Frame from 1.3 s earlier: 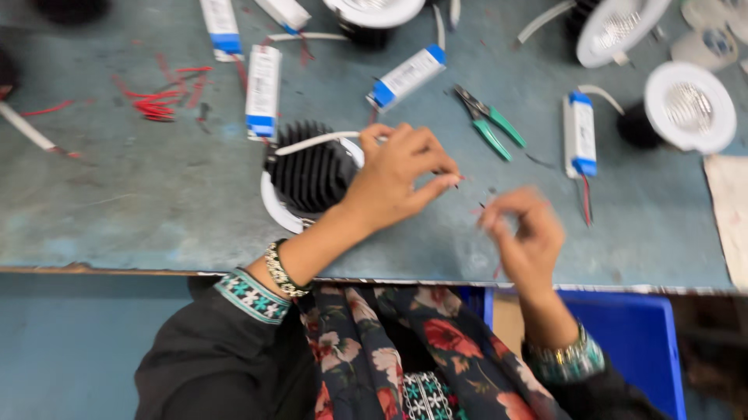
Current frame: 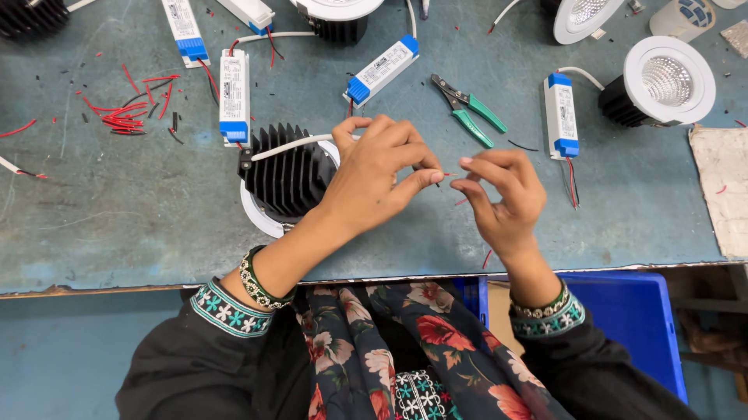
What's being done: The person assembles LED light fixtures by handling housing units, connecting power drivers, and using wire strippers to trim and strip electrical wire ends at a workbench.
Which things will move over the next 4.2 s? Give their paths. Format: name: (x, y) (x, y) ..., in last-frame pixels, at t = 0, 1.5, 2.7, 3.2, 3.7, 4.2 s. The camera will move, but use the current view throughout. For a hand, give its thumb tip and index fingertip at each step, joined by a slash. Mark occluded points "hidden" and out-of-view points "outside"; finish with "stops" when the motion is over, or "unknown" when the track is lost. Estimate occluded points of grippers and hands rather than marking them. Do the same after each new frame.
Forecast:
white LED downlight with black heatsink: (289, 178) (289, 178) (289, 178) (289, 178) (309, 176) (313, 171)
left hand: (440, 178)/(432, 176) (440, 176)/(428, 175) (443, 175)/(447, 173) (321, 190)/(208, 104) (336, 210)/(270, 134) (337, 203)/(271, 129)
right hand: (457, 177)/(468, 164) (452, 178)/(458, 175) (474, 181)/(466, 193) (460, 195)/(450, 205) (402, 220)/(402, 224) (454, 98)/(436, 94)

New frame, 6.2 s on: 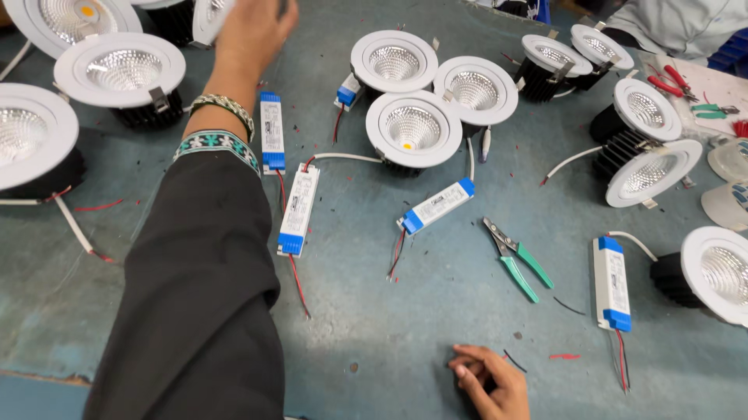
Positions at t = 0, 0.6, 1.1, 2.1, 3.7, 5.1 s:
white LED downlight with black heatsink: (220, 18) (276, 73) (306, 124) (306, 124) hidden hidden
white LED downlight with black heatsink: (645, 170) (645, 170) (645, 170) (645, 170) (527, 179) (345, 313)
white LED downlight with attached driver: (709, 275) (709, 275) (709, 275) (713, 277) hidden (660, 324)
green-handled wire strippers: (513, 255) (513, 255) (513, 255) (513, 255) hidden (509, 281)
left hand: (276, 30)/(296, 8) (293, 125)/(306, 121) (360, 397)/(373, 369) (403, 406)/(407, 379) outside (452, 322)/(451, 319)
right hand: (462, 370)/(461, 351) (454, 374)/(453, 359) (502, 367)/(497, 364) (690, 290)/(736, 304) (546, 190)/(549, 189) (505, 302)/(525, 273)

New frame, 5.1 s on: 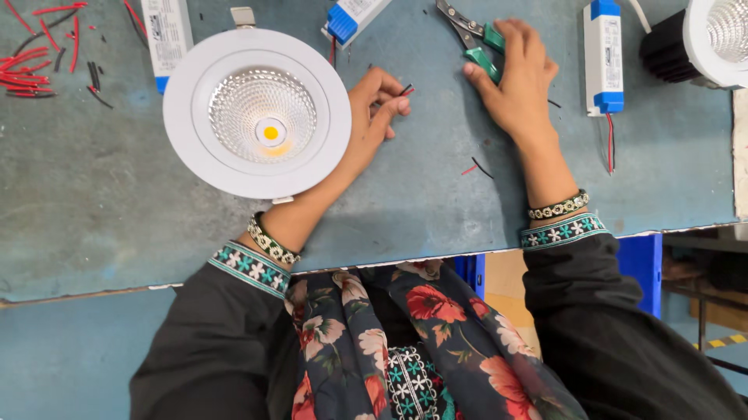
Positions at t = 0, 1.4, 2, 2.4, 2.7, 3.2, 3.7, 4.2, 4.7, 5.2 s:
green-handled wire strippers: (477, 39) (433, 95) (434, 99) (436, 103) (437, 101) (438, 102) (439, 103) (438, 103) (430, 119) (446, 96)
left hand: (403, 100)/(401, 97) (391, 92)/(396, 89) (392, 90)/(397, 88) (391, 88)/(396, 88) (390, 88)/(395, 87) (391, 87)/(397, 89) (392, 89)/(398, 89) (392, 89)/(397, 90) (389, 90)/(396, 114) (383, 92)/(395, 113)
right hand: (469, 73)/(500, 24) (449, 127)/(433, 94) (426, 128)/(436, 101) (427, 133)/(443, 110) (428, 134)/(451, 116) (430, 133)/(454, 119) (431, 133)/(452, 119) (432, 130)/(452, 119) (426, 152)/(443, 144) (463, 132)/(449, 154)

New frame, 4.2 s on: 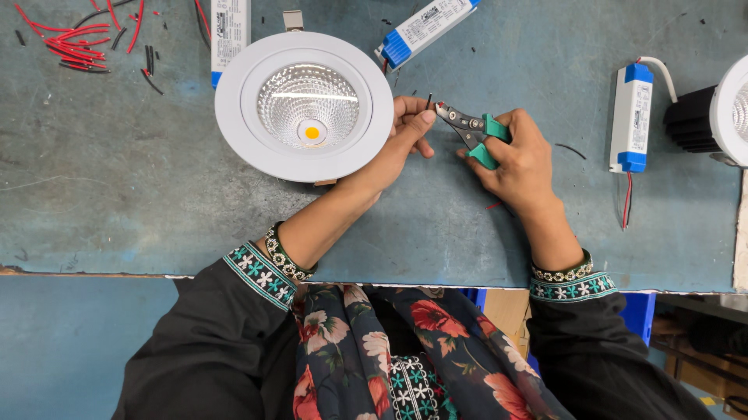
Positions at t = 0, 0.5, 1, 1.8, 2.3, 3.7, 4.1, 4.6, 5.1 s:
green-handled wire strippers: (475, 131) (466, 146) (489, 129) (492, 93) (507, 108) (473, 123) stops
left hand: (434, 113)/(436, 113) (432, 114)/(433, 137) (430, 117)/(436, 137) (448, 143)/(446, 156) (443, 137)/(435, 129) (436, 127)/(436, 120) (434, 127)/(432, 122) stops
right hand: (463, 155)/(485, 147) (456, 176)/(473, 170) (498, 164)/(481, 183) (456, 141)/(457, 133) (462, 144)/(468, 138) (491, 153)/(466, 123) (492, 151)/(466, 124) (490, 154)/(463, 118) (490, 155)/(467, 123)

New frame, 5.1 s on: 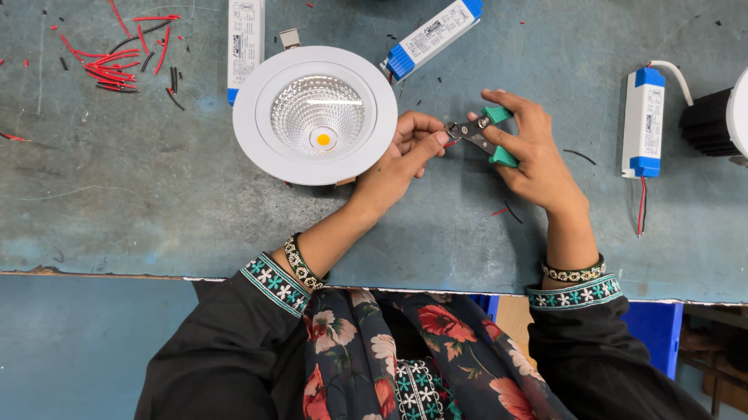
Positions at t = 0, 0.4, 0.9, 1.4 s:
right hand: (499, 161)/(475, 131) (498, 157)/(478, 132) (484, 161)/(486, 138) (477, 164)/(487, 143)

